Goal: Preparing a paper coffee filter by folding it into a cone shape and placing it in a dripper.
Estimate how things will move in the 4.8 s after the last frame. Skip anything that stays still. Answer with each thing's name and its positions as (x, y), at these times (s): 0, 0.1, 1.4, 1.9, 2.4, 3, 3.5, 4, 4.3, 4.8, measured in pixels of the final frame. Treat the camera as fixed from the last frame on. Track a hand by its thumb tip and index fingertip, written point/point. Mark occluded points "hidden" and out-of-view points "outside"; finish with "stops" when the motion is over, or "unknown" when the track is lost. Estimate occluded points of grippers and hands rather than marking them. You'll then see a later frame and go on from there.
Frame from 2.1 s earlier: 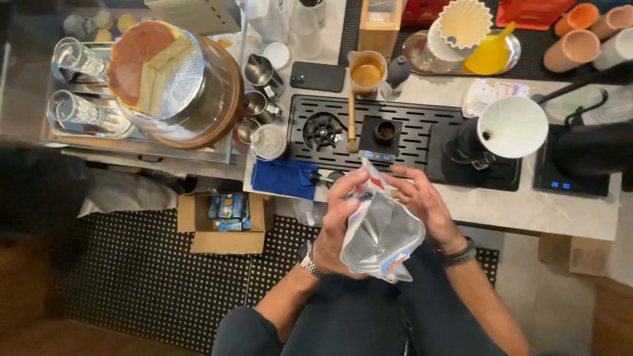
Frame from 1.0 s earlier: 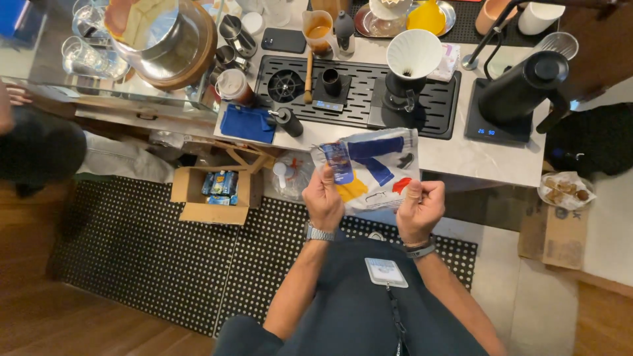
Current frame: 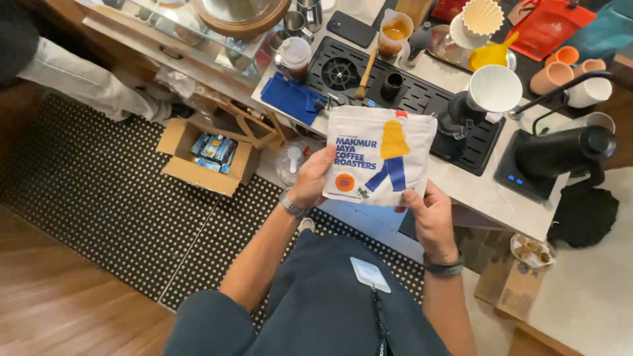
white printed coffee bag: (379, 156) (373, 154) (355, 147) (367, 149) (370, 168) (387, 202) (380, 216) (381, 222) (383, 232) (400, 236)
left hand: (331, 143)/(351, 154) (329, 141)/(349, 156) (309, 141)/(334, 147) (336, 151)/(348, 160) (338, 170)/(337, 177) (369, 176)/(364, 172) (358, 201)/(359, 196) (381, 205)/(375, 199) (393, 207)/(384, 207) (380, 213)/(366, 212)
right hand: (404, 186)/(401, 189) (398, 187)/(398, 196) (387, 173)/(386, 182) (378, 171)/(383, 171) (387, 183)/(389, 179) (419, 184)/(416, 180) (399, 197)/(405, 208) (391, 198)/(401, 210) (394, 204)/(404, 217) (421, 207)/(430, 222)

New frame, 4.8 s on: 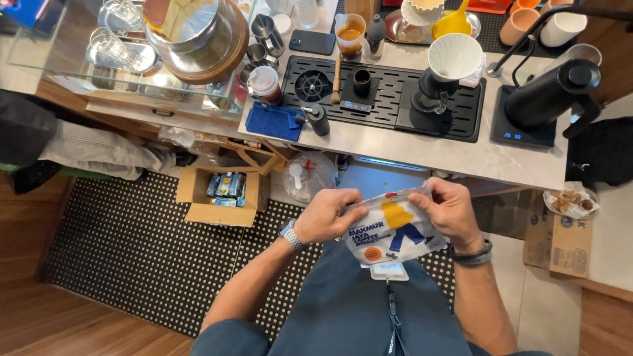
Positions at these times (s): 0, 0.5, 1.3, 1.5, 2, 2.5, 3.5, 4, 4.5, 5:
white printed coffee bag: (392, 227) (384, 225) (390, 232) (392, 237) (393, 242) (316, 232) (239, 183) (223, 185) (222, 192) (235, 186)
left hand: (367, 210)/(355, 212) (400, 175)/(403, 171) (400, 189)/(400, 191) (404, 196)/(400, 196) (399, 205)/(393, 208) (312, 208)/(308, 209) (219, 191)/(219, 194) (218, 199)/(220, 203) (216, 206)/(219, 209) (225, 193)/(226, 195)
right hand: (403, 194)/(416, 206) (386, 192)/(404, 202) (406, 192)/(407, 201) (407, 196)/(408, 206) (401, 204)/(406, 210) (320, 203)/(327, 206) (259, 156)/(261, 163) (236, 161)/(240, 169) (238, 171)/(243, 178) (242, 194)/(248, 193)

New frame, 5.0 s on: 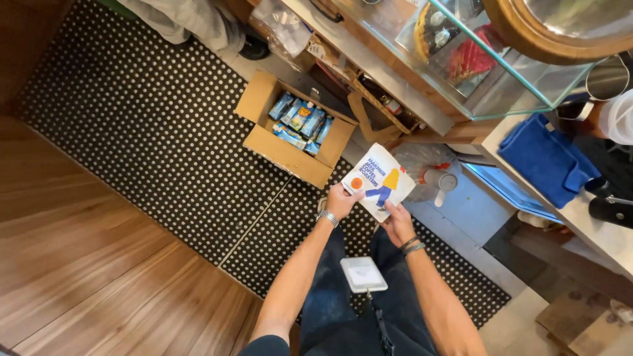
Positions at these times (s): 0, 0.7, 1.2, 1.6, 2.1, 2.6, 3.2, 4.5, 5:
white printed coffee bag: (378, 182) (400, 147) (416, 128) hidden hidden hidden hidden hidden hidden
left hand: (366, 190)/(359, 186) (399, 161)/(402, 147) (427, 126)/(430, 123) (442, 131)/(437, 125) (439, 124)/(441, 128) (417, 136)/(419, 127) (408, 131)/(390, 120) (396, 277)/(391, 262) (569, 199)/(585, 199)
right hand: (385, 199)/(385, 195) (386, 175)/(398, 165) (404, 178)/(416, 162) (407, 181)/(416, 166) (403, 191)/(411, 174) (403, 198)/(410, 186) (411, 221)/(411, 211) (452, 244)/(444, 249) (626, 289)/(624, 270)

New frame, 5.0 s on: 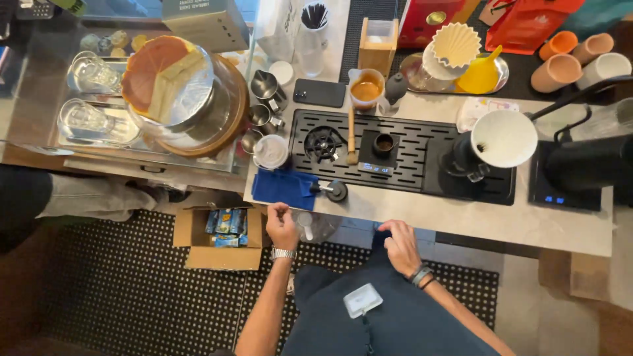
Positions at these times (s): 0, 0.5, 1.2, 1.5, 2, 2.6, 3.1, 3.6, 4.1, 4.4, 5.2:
wooden-handled brush: (351, 134) (356, 133) (323, 109) (317, 114) (313, 105) stops
small black cup of coffee beans: (383, 144) (383, 144) (383, 144) (383, 144) (383, 144) (384, 124) (349, 141) (364, 155) (363, 154) (360, 130) (350, 126)
left hand: (284, 213)/(286, 209) (354, 138)/(351, 137) (321, 106)/(317, 106) (321, 108)/(318, 107) (382, 129)/(385, 108) (392, 140)/(390, 106) (373, 158)/(354, 121) (388, 175)/(370, 136) (383, 171)/(370, 135) (365, 145)/(362, 117) (336, 88)/(334, 83)
right hand: (388, 243)/(379, 230) (394, 219)/(387, 209) (390, 192)/(378, 193) (395, 190)/(385, 187) (385, 191)/(383, 188) (399, 196)/(398, 184) (396, 207)/(394, 193) (392, 206)/(393, 205) (391, 194)/(388, 194) (388, 196)/(384, 194) (405, 206)/(401, 199)

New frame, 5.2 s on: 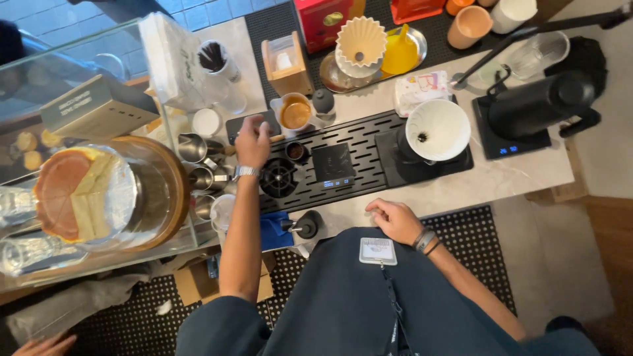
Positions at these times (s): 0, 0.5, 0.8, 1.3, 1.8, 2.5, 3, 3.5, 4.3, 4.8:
clear measuring cup of coffee: (295, 113) (291, 115) (290, 113) (312, 109) (338, 101) (332, 97) stops
small bottle with dark gray top: (323, 103) (323, 103) (318, 102) (357, 101) (372, 95) stops
wooden filter box with clear lid: (285, 65) (285, 65) (285, 65) (285, 65) (285, 65) (289, 76) stops
left hand: (263, 124)/(260, 118) (274, 116)/(278, 113) (278, 117)/(280, 114) (303, 113)/(298, 116) (328, 104)/(329, 102) (275, 94)/(272, 93) (303, 110)/(284, 109) stops
right hand: (374, 215)/(368, 210) (323, 126)/(328, 99) (311, 113)/(315, 87) (349, 106)/(364, 85) (350, 110)/(387, 81) (298, 130)/(294, 103) (299, 106)/(302, 100) (301, 99)/(306, 95) (299, 98)/(305, 96) (304, 104)/(310, 99)

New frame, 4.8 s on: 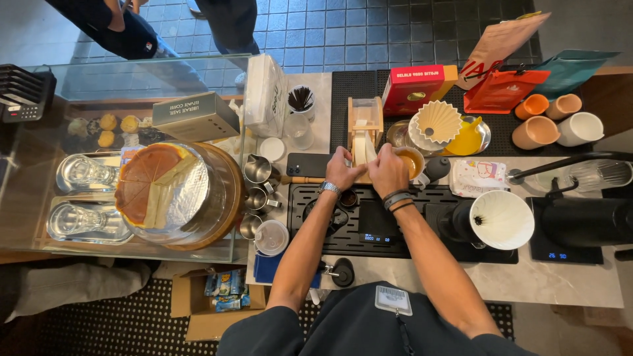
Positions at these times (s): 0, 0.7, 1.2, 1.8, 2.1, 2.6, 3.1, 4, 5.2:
clear measuring cup of coffee: (410, 163) (410, 163) (410, 163) (410, 163) (410, 163) (410, 163) (410, 163) (410, 163) (304, 326)
white paper coffee filter: (370, 150) (377, 178) (390, 268) stops
white paper coffee filter: hidden hidden hidden hidden hidden hidden hidden (383, 244) outside
left hand: (368, 168)/(349, 160) (365, 166)/(349, 159) (367, 166)/(349, 159) (366, 167)/(349, 160) (368, 166)/(349, 159) (369, 165)/(349, 157) (368, 166)/(349, 158) (371, 156)/(366, 147) (323, 312)/(269, 312)
right hand: (374, 161)/(381, 158) (391, 167)/(391, 175) (370, 169)/(372, 163) (364, 156)/(367, 150) (367, 157)/(368, 151) (367, 156)/(368, 150) (367, 154)/(369, 153) (390, 257)/(394, 260) outside/(409, 350)

